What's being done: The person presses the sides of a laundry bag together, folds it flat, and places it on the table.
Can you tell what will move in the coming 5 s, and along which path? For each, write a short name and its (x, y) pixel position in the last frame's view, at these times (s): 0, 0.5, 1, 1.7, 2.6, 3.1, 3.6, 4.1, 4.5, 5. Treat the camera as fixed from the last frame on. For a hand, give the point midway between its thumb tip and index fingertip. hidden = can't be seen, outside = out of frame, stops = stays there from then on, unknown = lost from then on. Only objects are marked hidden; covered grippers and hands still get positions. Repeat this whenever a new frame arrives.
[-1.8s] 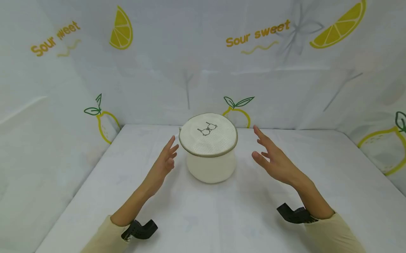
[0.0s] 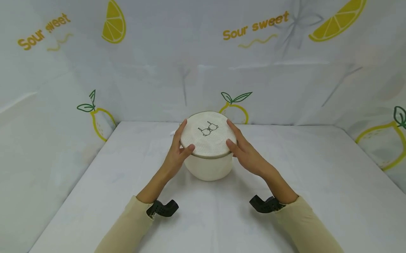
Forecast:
left hand: (195, 131) (196, 134) (196, 135) (197, 136) (199, 135) (201, 138) (201, 139) (202, 140) stops
right hand: (232, 131) (230, 132) (230, 133) (229, 134) (228, 135) (228, 135) (228, 136) (227, 137) (227, 139) (226, 141)

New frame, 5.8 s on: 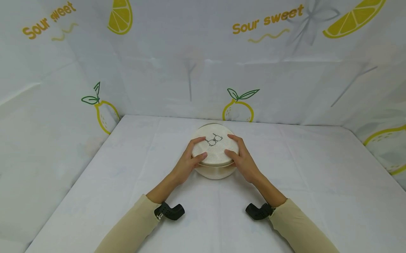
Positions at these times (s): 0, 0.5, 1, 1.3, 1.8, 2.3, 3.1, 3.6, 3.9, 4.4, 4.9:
left hand: (211, 145) (212, 147) (213, 149) (214, 150) (215, 153) (215, 153) (217, 153) (216, 153) (215, 155) stops
right hand: (231, 142) (231, 143) (231, 147) (230, 147) (230, 149) (231, 148) (229, 147) (228, 148) stops

